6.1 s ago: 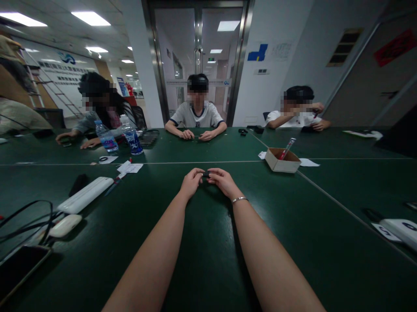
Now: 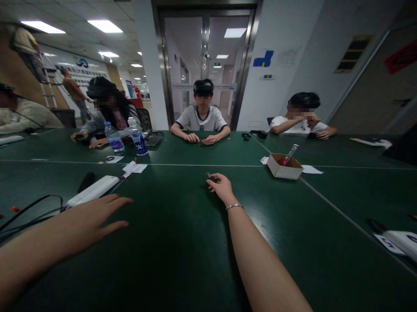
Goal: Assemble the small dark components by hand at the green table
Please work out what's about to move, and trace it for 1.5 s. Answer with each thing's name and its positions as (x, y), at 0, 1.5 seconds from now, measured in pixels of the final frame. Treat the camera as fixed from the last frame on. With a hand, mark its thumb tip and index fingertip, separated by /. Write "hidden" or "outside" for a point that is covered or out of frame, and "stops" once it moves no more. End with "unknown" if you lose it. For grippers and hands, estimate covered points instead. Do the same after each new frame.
left hand: (139, 214)/(144, 199) (207, 176)/(204, 175)

